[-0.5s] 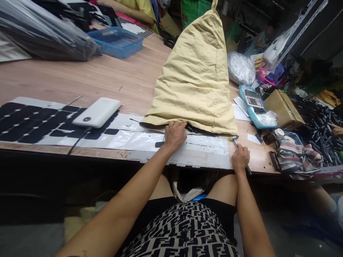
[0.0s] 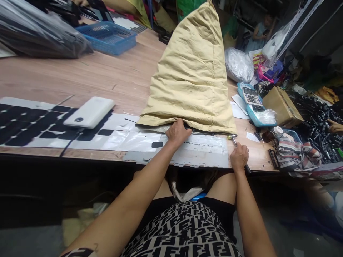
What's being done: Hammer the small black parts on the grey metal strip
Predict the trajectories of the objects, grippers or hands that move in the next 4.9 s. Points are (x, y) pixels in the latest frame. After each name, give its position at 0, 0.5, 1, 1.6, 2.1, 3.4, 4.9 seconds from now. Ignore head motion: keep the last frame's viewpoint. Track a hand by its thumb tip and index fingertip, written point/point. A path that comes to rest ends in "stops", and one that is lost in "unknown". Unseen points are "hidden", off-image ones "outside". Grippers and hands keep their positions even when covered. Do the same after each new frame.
small yellow-faced hammer: (238, 150) (238, 150) (228, 151) (208, 158) (214, 156) (241, 150) (240, 151)
small black part: (186, 126) (200, 148) (200, 148) (200, 147) (201, 147) hidden hidden
left hand: (188, 129)/(184, 124) (200, 152)/(202, 145) (200, 150)/(200, 147) (200, 150)/(201, 149) (200, 150)/(202, 147) (192, 145)/(193, 148) (195, 150)/(198, 146)
right hand: (237, 148)/(237, 143) (237, 148)/(239, 143) (228, 153)/(227, 149) (211, 160)/(206, 153) (217, 158)/(212, 151) (241, 149)/(240, 145) (239, 150)/(239, 146)

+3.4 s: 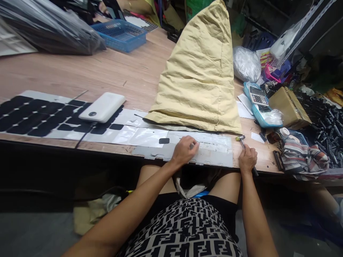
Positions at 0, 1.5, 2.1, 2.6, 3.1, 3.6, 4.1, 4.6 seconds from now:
small yellow-faced hammer: (245, 151) (244, 151) (211, 155) (215, 156) (245, 150) stops
small black part: hidden (203, 145) (202, 144) (202, 144) (203, 145) (202, 159) hidden hidden
left hand: (197, 143)/(198, 146) (200, 148)/(203, 144) (201, 148)/(202, 145) (201, 148)/(204, 144) (200, 149)/(202, 145) (199, 162)/(201, 158) (203, 157)/(204, 154) (201, 125)/(198, 117)
right hand: (245, 150)/(245, 145) (244, 151)/(243, 146) (213, 157)/(208, 151) (217, 157)/(213, 150) (245, 151)/(244, 145) (248, 150)/(248, 145) stops

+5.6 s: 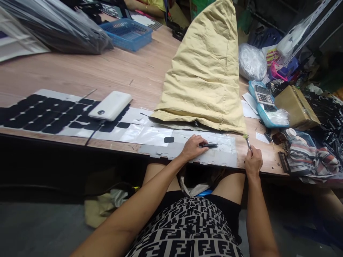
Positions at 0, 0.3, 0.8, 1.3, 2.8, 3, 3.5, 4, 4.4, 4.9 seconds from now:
small yellow-faced hammer: (251, 150) (223, 153) (219, 156) (231, 151) (249, 151) (250, 151) (249, 152) (249, 151) (244, 149) (217, 155)
left hand: (207, 148)/(207, 145) (206, 149)/(208, 145) (206, 148)/(208, 145) (206, 148)/(208, 145) (195, 135)/(196, 137) (190, 125)/(192, 120) (194, 125)/(194, 121) (208, 148)/(208, 145) stops
right hand: (250, 150)/(249, 145) (224, 154)/(221, 148) (222, 157)/(217, 151) (232, 153)/(229, 147) (249, 150)/(249, 145) (249, 150)/(249, 145) (249, 150)/(249, 145) (249, 150)/(249, 145) (244, 151)/(243, 145) (220, 158)/(215, 150)

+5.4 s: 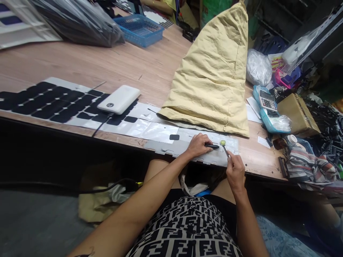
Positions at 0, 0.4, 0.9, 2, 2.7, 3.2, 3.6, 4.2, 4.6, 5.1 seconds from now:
small yellow-faced hammer: (229, 156) (249, 153) (248, 153) (248, 154) (248, 154) (222, 155) (224, 156) (252, 153) stops
small black part: hidden hidden hidden hidden (214, 147) (213, 146) (212, 146) (213, 151) (206, 174) hidden
left hand: (211, 149)/(212, 145) (212, 151)/(211, 148) (201, 180)/(205, 176) (201, 124)/(199, 122) (212, 149)/(211, 146) (213, 149)/(213, 146) (212, 148)/(214, 145) (211, 153)/(210, 151) (202, 176)/(204, 173) (204, 134)/(205, 135)
right hand: (231, 158)/(227, 150) (249, 153)/(248, 148) (248, 153)/(248, 148) (248, 153)/(247, 148) (248, 154)/(247, 148) (224, 160)/(221, 150) (227, 160)/(223, 152) (253, 152)/(252, 147) stops

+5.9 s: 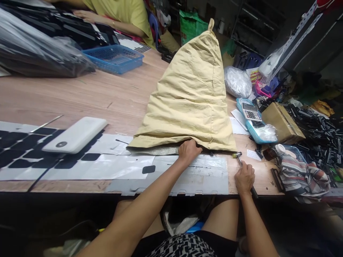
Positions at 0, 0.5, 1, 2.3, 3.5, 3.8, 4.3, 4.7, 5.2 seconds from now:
small yellow-faced hammer: (243, 168) (243, 168) (230, 172) (243, 169) (245, 170) (244, 171) (244, 170) (216, 181) (213, 184)
left hand: (200, 148)/(196, 147) (194, 173)/(195, 170) (194, 172)/(195, 169) (194, 175)/(194, 172) (191, 147)/(199, 145) (194, 154)/(196, 152) (197, 176)/(199, 171) stops
right hand: (243, 168)/(242, 162) (242, 168)/(242, 161) (231, 175)/(229, 167) (243, 169)/(242, 162) (243, 169)/(243, 163) (243, 169)/(243, 163) (244, 169)/(243, 163) (219, 184)/(215, 174) (215, 188)/(209, 178)

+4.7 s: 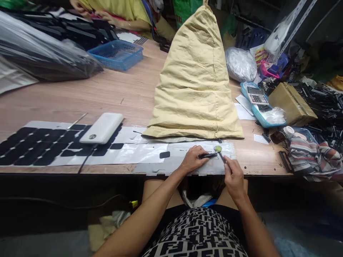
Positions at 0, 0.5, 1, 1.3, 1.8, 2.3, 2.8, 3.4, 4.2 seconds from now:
small yellow-faced hammer: (225, 162) (222, 165) (252, 152) (254, 152) (254, 153) (253, 153) (253, 153) (253, 152) (219, 165)
small black part: (208, 155) (208, 155) (209, 157) (207, 174) hidden hidden hidden hidden hidden
small black part: hidden hidden hidden hidden hidden (216, 139) (218, 140) (211, 156) (210, 154)
left hand: (208, 158)/(209, 155) (208, 157)/(210, 154) (208, 160)/(209, 157) (204, 178)/(208, 173) (207, 163)/(207, 164) (212, 133)/(213, 130) (216, 141)/(217, 139) (210, 159)/(210, 155) (211, 157)/(211, 155)
right hand: (228, 164)/(223, 156) (224, 168)/(218, 159) (252, 152)/(250, 147) (252, 151)/(252, 146) (252, 151)/(252, 146) (252, 152)/(251, 146) (252, 152)/(251, 147) (252, 151)/(252, 146) (222, 167)/(216, 159)

